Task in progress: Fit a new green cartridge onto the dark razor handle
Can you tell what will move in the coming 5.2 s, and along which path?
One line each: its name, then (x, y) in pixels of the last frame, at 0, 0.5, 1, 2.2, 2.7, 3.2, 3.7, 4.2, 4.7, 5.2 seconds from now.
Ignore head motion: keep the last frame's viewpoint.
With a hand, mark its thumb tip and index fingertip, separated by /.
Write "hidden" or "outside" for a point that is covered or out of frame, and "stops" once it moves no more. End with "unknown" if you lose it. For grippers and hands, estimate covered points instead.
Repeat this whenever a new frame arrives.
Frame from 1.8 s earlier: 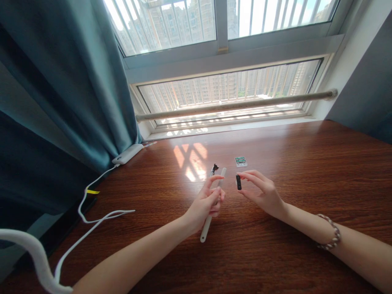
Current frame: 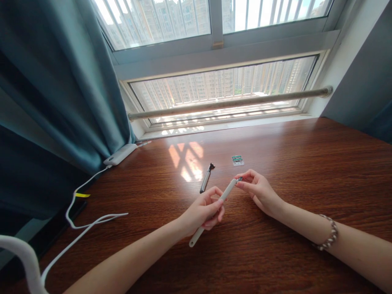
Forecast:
white toothbrush: (214, 210) (213, 209) (212, 211) (212, 207) (210, 206) (210, 209) (207, 209) stops
green and black razor cartridge: (239, 180) (238, 178) (228, 193) (233, 182) (232, 178) (232, 179) (244, 161) (235, 181) (221, 200) (236, 164)
left hand: (224, 200)/(222, 202) (222, 197)/(222, 199) (225, 196)/(224, 205) (220, 195)/(228, 209) (220, 192)/(226, 205) (219, 191)/(225, 205) (220, 193)/(212, 209) (218, 190)/(220, 202) (221, 193)/(219, 204) (219, 191)/(224, 198)
right hand: (238, 184)/(242, 179) (238, 185)/(240, 177) (229, 205)/(230, 189) (237, 187)/(233, 184) (236, 184)/(236, 187) (236, 185)/(236, 189) (248, 163)/(245, 166) (239, 182)/(236, 183) (224, 212)/(224, 189) (233, 170)/(235, 161)

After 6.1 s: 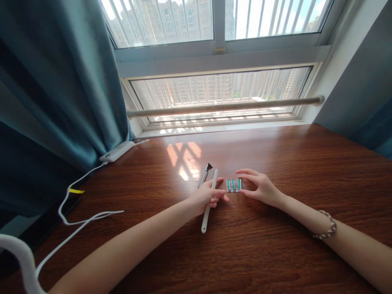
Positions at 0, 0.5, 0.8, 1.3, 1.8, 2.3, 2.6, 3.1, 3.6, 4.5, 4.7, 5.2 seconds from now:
clear plastic cartridge tray: (233, 185) (233, 184) (234, 185) (233, 186) (234, 186) (233, 185) (234, 185) (235, 186) (236, 188) (266, 160) stops
green and black razor cartridge: (229, 185) (229, 185) (229, 186) (229, 186) (229, 186) (229, 185) (229, 186) (234, 184) (235, 182) (263, 152) (233, 176) (228, 187)
left hand: (227, 192)/(225, 181) (228, 191)/(228, 180) (228, 192)/(227, 181) (227, 192)/(228, 181) (227, 191)/(227, 181) (228, 192)/(227, 181) (228, 192)/(229, 180) (228, 192)/(230, 181) (227, 191)/(228, 182) (226, 182)/(229, 185) (222, 178)/(230, 184) (225, 181)/(231, 192)
right hand: (241, 193)/(236, 180) (241, 191)/(234, 178) (240, 190)/(234, 177) (240, 193)/(234, 180) (241, 192)/(239, 186) (240, 188)/(238, 181) (231, 193)/(226, 183) (232, 193)/(229, 187) (233, 186)/(233, 187) (261, 149)/(263, 151) (235, 171)/(233, 175) (230, 182)/(231, 185)

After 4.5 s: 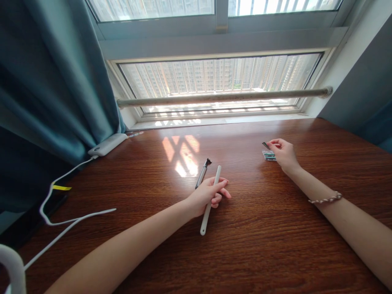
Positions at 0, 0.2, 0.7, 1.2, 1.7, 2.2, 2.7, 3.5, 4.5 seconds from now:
white toothbrush: (211, 199) (213, 198) (216, 204) (223, 209) (256, 163) (247, 187) (247, 189) (248, 179) (250, 177)
green and black razor cartridge: (266, 146) (235, 173) (229, 185) (239, 204) (237, 192) (219, 174) (219, 176) (222, 176) (224, 179)
left hand: (228, 180)/(230, 182) (223, 175)/(231, 182) (226, 179)/(233, 191) (235, 199)/(239, 204) (233, 194)/(241, 195) (212, 169)/(230, 179) (215, 176)/(224, 177) (227, 184)/(226, 170) (228, 188)/(227, 173)
right hand: (265, 143)/(266, 146) (237, 168)/(235, 171) (232, 181)/(233, 183) (233, 184)/(223, 188) (271, 145)/(262, 139) (235, 187)/(225, 182) (237, 187)/(225, 180) (241, 180)/(234, 171) (243, 176)/(238, 170)

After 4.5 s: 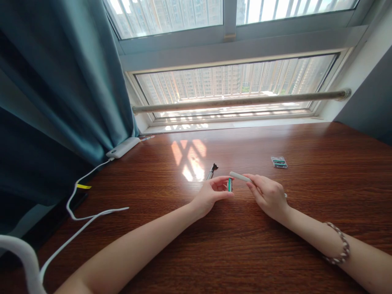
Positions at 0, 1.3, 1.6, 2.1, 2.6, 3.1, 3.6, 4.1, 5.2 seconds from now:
white toothbrush: (257, 185) (258, 194) (260, 238) (256, 234) (257, 234) (256, 191) (256, 194) (259, 192) (259, 191)
green and black razor cartridge: (230, 185) (227, 201) (226, 202) (229, 204) (227, 203) (232, 194) (233, 194) (232, 190) (230, 188)
left hand: (234, 196)/(234, 179) (230, 219)/(231, 190) (225, 217)/(232, 191) (230, 222)/(234, 194) (229, 220)/(233, 192) (238, 207)/(233, 187) (240, 207)/(233, 189) (238, 202)/(232, 185) (236, 196)/(229, 186)
right hand: (250, 184)/(245, 177) (254, 199)/(249, 193) (245, 225)/(235, 207) (243, 223)/(230, 206) (244, 222)/(231, 204) (250, 190)/(249, 188) (248, 191)/(251, 197) stops

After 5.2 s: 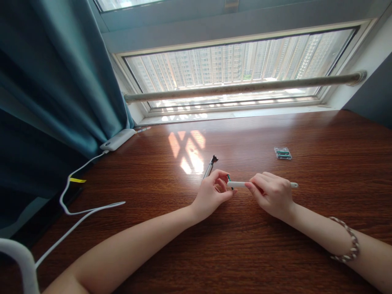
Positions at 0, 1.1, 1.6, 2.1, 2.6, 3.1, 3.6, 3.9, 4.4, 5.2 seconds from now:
left hand: (238, 190)/(230, 179) (236, 192)/(229, 175) (238, 193)/(231, 177) (238, 193)/(229, 179) (235, 189)/(228, 175) (235, 189)/(230, 173) (233, 184)/(229, 181) (234, 186)/(229, 182) (231, 182)/(232, 174) (232, 184)/(232, 169)

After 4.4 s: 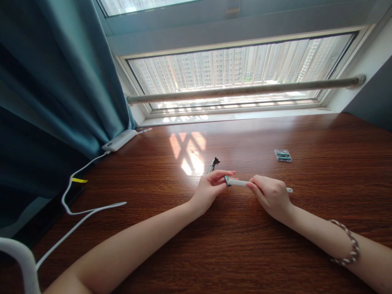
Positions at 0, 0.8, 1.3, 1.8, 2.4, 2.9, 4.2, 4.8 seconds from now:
white toothbrush: (259, 185) (262, 183) (260, 186) (262, 182) (264, 184) (264, 182) (258, 183) (274, 170)
left hand: (232, 184)/(233, 175) (232, 186)/(232, 171) (235, 188)/(236, 179) (232, 186)/(237, 180) (230, 185)/(226, 171) (230, 181)/(228, 172) (226, 178)/(232, 178) (225, 177)/(232, 179)
right hand: (249, 184)/(252, 189) (252, 179)/(253, 186) (250, 185)/(252, 189) (253, 180)/(254, 187) (250, 180)/(253, 185) (255, 177)/(254, 184) (249, 184)/(245, 183) (268, 162)/(262, 157)

